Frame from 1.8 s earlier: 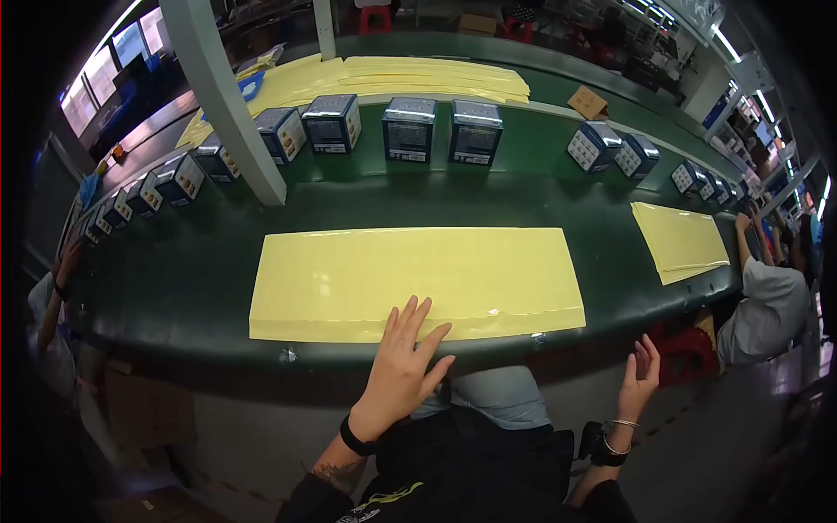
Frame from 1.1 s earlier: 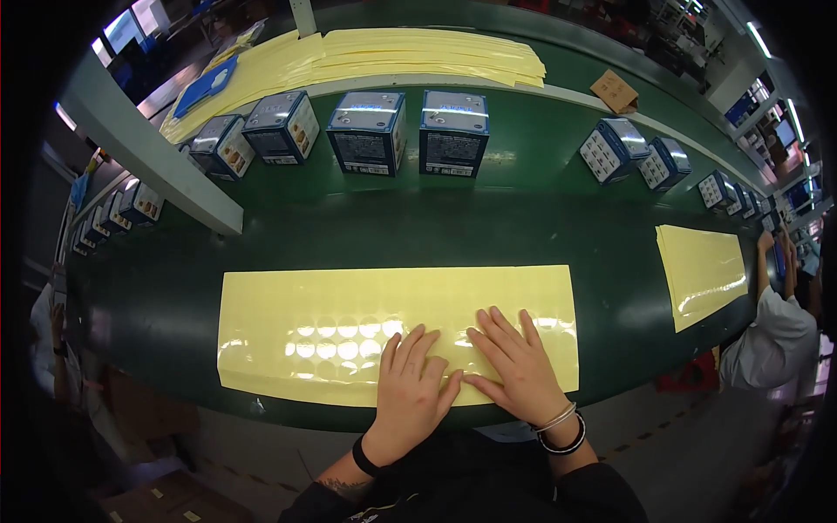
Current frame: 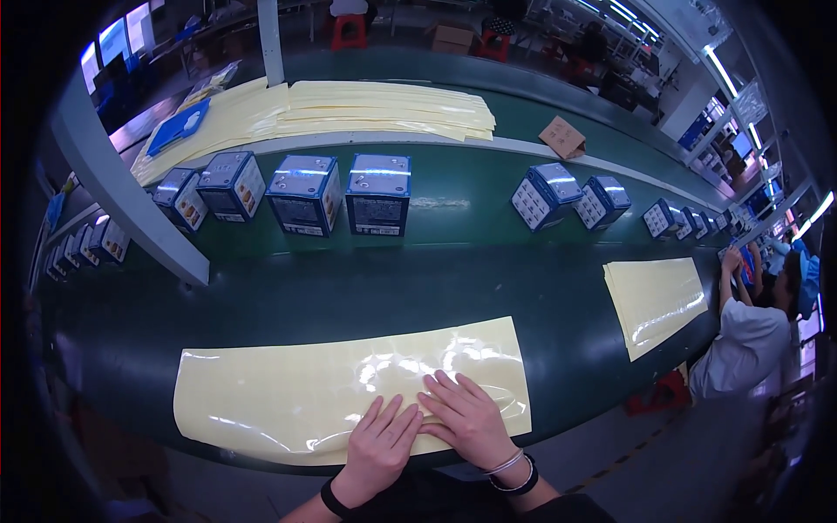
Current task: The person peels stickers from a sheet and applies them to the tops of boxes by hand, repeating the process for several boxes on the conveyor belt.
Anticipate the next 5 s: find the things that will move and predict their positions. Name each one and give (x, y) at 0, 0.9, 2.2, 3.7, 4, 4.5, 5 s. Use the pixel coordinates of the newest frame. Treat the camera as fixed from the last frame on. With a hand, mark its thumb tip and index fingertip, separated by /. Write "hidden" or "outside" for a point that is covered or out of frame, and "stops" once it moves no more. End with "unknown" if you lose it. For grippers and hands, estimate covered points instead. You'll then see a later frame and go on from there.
yellow sticker sheet: (356, 394) (372, 388) (475, 356) (522, 382) (524, 384) (528, 389) (537, 388)
clear round sticker: hidden hidden hidden hidden (370, 466) (384, 484) hidden
left hand: (410, 434)/(420, 412) (432, 434)/(439, 429) (390, 479)/(358, 428) (399, 491)/(336, 467) (419, 485)/(350, 465) (439, 491)/(359, 487) (456, 486)/(388, 506)
right hand: (421, 428)/(420, 395) (438, 438)/(440, 391) (429, 457)/(433, 411) (434, 479)/(430, 451) (439, 477)/(435, 455) (450, 482)/(450, 460) (460, 478)/(461, 461)

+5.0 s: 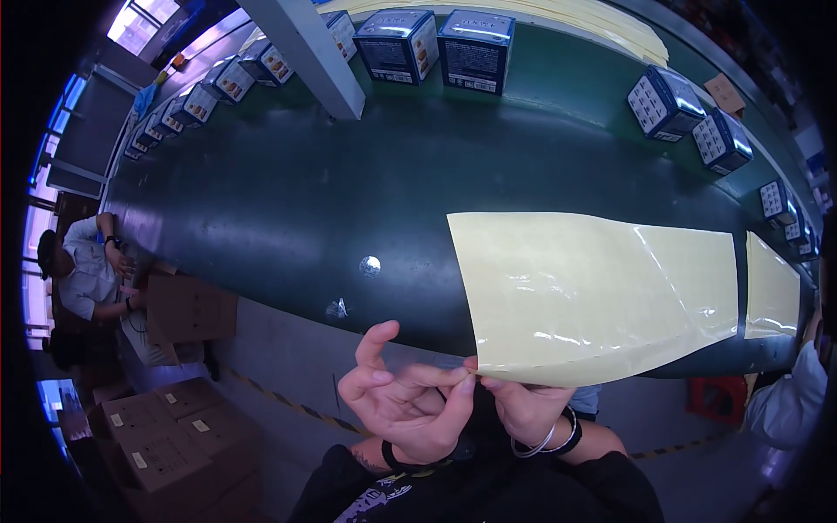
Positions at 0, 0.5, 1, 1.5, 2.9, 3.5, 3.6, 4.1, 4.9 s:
yellow sticker sheet: (602, 297) (610, 296) (622, 285) (635, 296) (658, 280) (640, 280) (605, 281) (599, 265) (599, 265)
clear round sticker: hidden hidden hidden hidden hidden hidden hidden (625, 341) (665, 161)
left hand: (467, 380)/(377, 370) (478, 379)/(396, 376) (495, 386)/(426, 385) (506, 384)/(438, 385) (524, 401)/(479, 357) (562, 385)/(541, 336) (570, 381)/(558, 329) (612, 392)/(621, 343) (659, 167)/(660, 153)
right hand: (477, 373)/(485, 353) (484, 379)/(497, 350) (500, 386)/(505, 346) (512, 388)/(514, 347) (525, 398)/(506, 385) (655, 328)/(671, 297) (621, 332)/(635, 297) (628, 352)/(641, 324) (662, 125)/(663, 76)

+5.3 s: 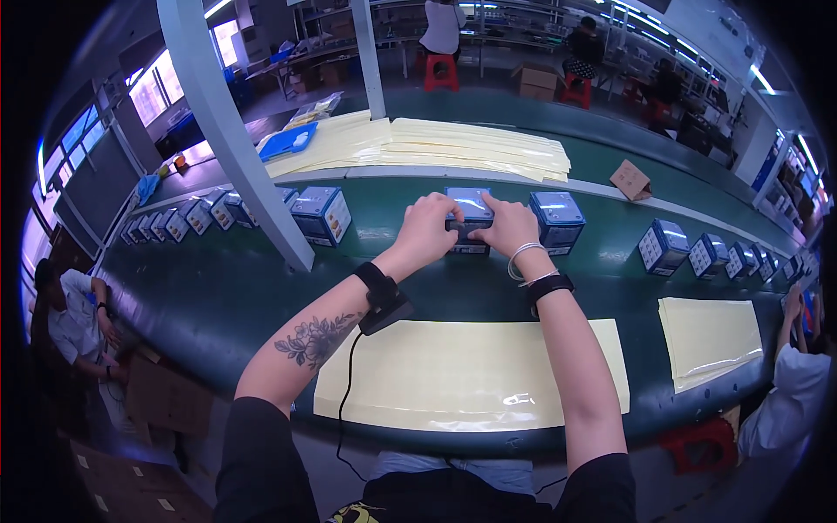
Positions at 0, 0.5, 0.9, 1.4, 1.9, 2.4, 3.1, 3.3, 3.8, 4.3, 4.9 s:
yellow sticker sheet: (471, 374) (471, 374) (471, 374) (471, 374) (494, 383) (503, 392) (532, 387) stops
clear round sticker: hidden hidden hidden hidden hidden hidden (506, 335) (556, 244) (552, 219) stops
left hand: (454, 233)/(454, 221) (461, 232)/(459, 222) (464, 212)/(460, 206) (456, 230)/(463, 213) (441, 430)/(447, 400) (455, 431)/(461, 414) (497, 351)/(501, 335) (551, 255)/(551, 242) (550, 231)/(549, 226) (547, 224)/(546, 213) (569, 231)/(564, 223)

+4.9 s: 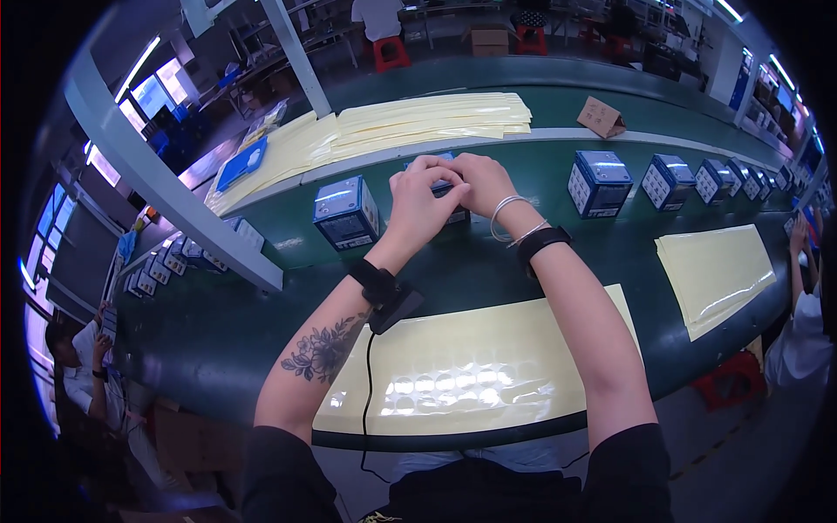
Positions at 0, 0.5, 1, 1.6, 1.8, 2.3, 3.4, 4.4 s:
yellow sticker sheet: (479, 367) (479, 367) (479, 367) (479, 367) (479, 367) (511, 355) (494, 378) (449, 373)
left hand: (456, 195)/(450, 187) (438, 200)/(433, 188) (433, 187)/(434, 182) (418, 194)/(415, 176) (421, 219)/(422, 180) (393, 437)/(382, 406) (518, 438)/(525, 408) (450, 412)/(453, 385)
right hand: (450, 195)/(446, 179) (447, 198)/(442, 179) (445, 196)/(441, 177) (438, 197)/(433, 178) (453, 189)/(448, 164) (564, 422)/(555, 383) (607, 409)/(605, 373) (599, 411)/(599, 368)

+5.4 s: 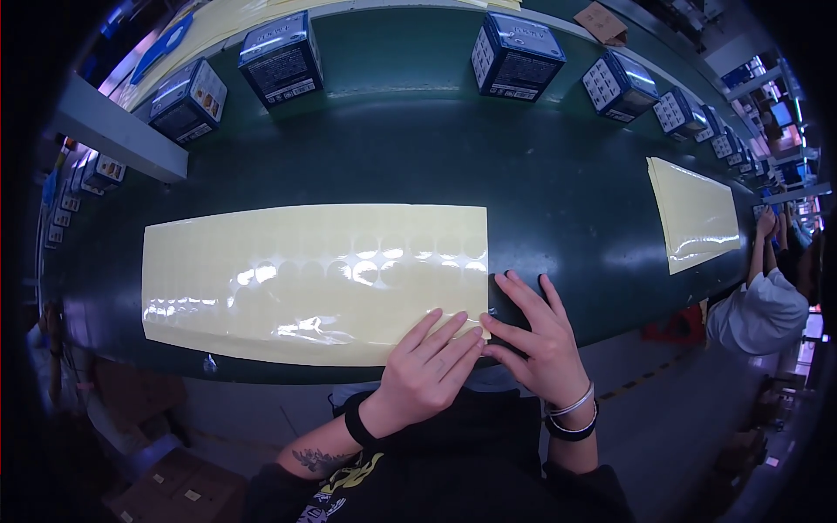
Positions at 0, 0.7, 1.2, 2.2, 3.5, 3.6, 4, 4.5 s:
yellow sticker sheet: (314, 282) (329, 282) (329, 282) (329, 282) (376, 272) (377, 272) (387, 273) (394, 275)
clear round sticker: (480, 337) (509, 174) (512, 51) hidden hidden hidden hidden hidden
left hand: (469, 354)/(477, 341) (500, 212)/(505, 169) (512, 66)/(507, 52) (546, 221)/(576, 174) (556, 329)/(559, 313) (558, 328)/(560, 312) (562, 331)/(570, 321) (569, 331)/(576, 325)
right hand: (486, 355)/(485, 321) (566, 231)/(551, 164) (518, 75)/(521, 42) (535, 215)/(549, 128) (565, 314)/(559, 287) (566, 315)/(559, 286) (583, 314)/(573, 285) (681, 254)/(682, 248)

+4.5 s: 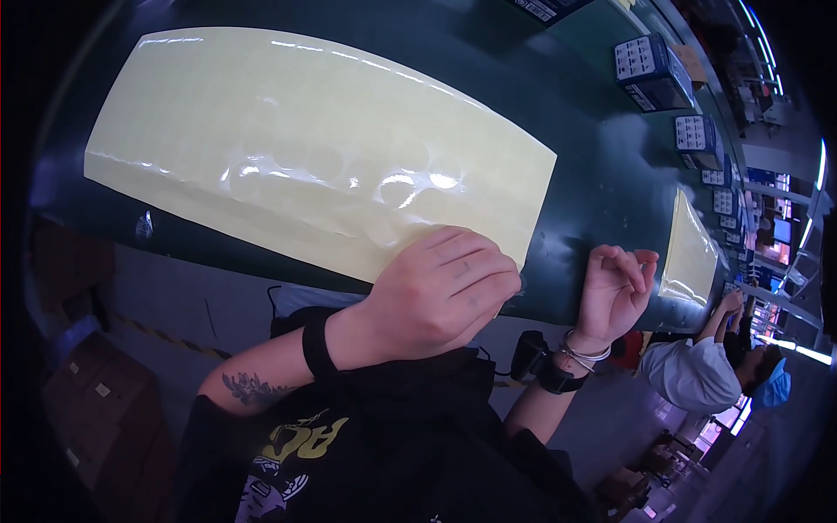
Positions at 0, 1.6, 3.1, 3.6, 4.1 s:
yellow sticker sheet: (318, 154) (347, 164) (380, 172) hidden hidden
clear round sticker: (518, 290) (541, 300) (567, 304) hidden hidden
left hand: (500, 287)/(510, 281) (521, 298)/(533, 293) (548, 314)/(559, 305) unknown
right hand: (655, 264)/(660, 257) (658, 288)/(656, 287) (645, 203)/(639, 195) (647, 207)/(641, 198) (676, 215)/(671, 203)

